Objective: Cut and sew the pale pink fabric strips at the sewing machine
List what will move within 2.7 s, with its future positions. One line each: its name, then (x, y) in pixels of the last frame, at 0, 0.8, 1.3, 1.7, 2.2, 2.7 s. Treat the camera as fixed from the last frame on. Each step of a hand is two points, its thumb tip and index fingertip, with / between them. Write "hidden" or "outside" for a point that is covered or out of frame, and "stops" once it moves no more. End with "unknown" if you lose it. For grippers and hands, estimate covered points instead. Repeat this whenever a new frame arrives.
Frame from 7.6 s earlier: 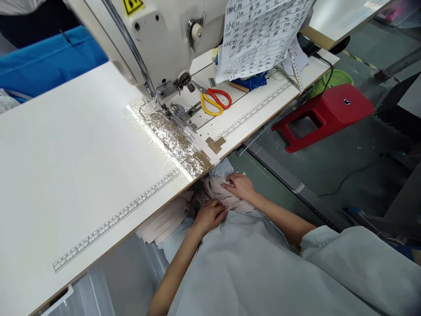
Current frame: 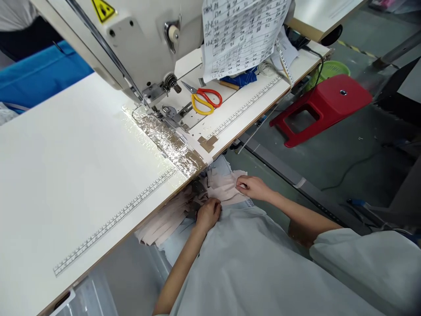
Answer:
pale pink fabric strip: (224, 190) (228, 194) (229, 198) hidden hidden hidden
pale pink fabric strip: hidden hidden hidden hidden (219, 180) (223, 172)
left hand: (217, 205)/(220, 204) (222, 207)/(224, 202) (221, 202)/(227, 197) (222, 200)/(222, 190) (219, 188)/(222, 190) (216, 186)/(215, 194)
right hand: (237, 187)/(238, 188) (236, 204)/(235, 206) (226, 184)/(227, 182) (221, 180)/(224, 177) (223, 173)/(226, 176) (232, 162)/(234, 166)

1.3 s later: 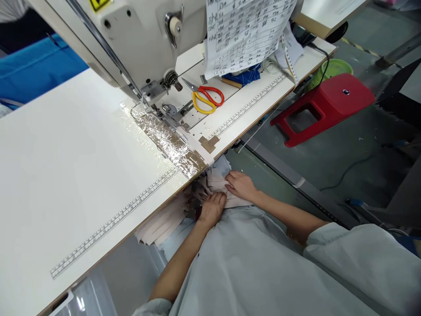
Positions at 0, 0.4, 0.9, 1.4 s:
pale pink fabric strip: hidden hidden (220, 180) (224, 172)
left hand: (221, 202)/(227, 197) (222, 200)/(222, 191) (219, 189)/(223, 190) (217, 187)/(215, 194)
right hand: (227, 185)/(227, 182) (222, 180)/(224, 177) (223, 174)/(227, 176) (233, 163)/(235, 167)

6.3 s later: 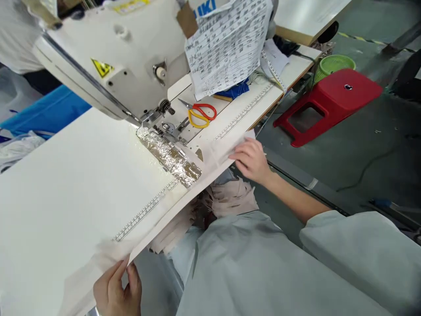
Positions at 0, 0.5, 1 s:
pale pink fabric strip: (183, 200) (213, 198) (219, 197)
left hand: (130, 260)/(127, 260) (176, 237)/(174, 228) (220, 198)/(224, 203)
right hand: (236, 158)/(230, 159) (232, 200)/(235, 202) (226, 201)/(230, 205)

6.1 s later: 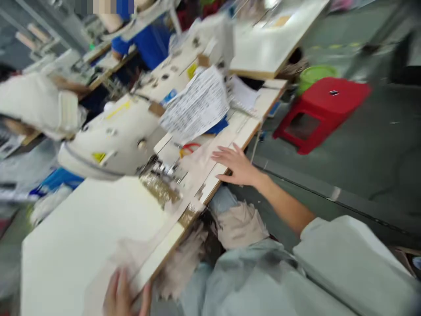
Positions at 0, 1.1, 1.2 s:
pale pink fabric strip: (174, 215) (236, 240) (237, 238)
left hand: (150, 273)/(139, 260) (231, 245)/(236, 239) (234, 247)/(238, 242)
right hand: (215, 174)/(211, 161) (241, 246)/(243, 249) (241, 239)/(239, 239)

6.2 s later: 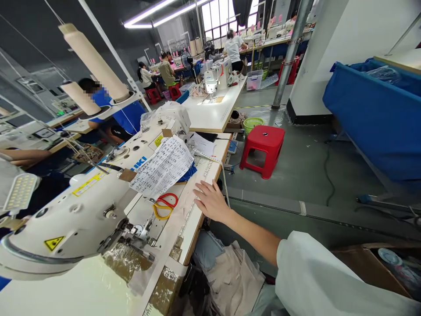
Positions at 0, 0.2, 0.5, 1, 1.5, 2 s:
pale pink fabric strip: (161, 255) (162, 256) (163, 254) (146, 293) outside (212, 299)
right hand: (195, 201)/(193, 192) (195, 196)/(194, 188) (195, 195)/(194, 186) (195, 215)/(190, 202) (215, 270)/(213, 267) (217, 270)/(226, 273)

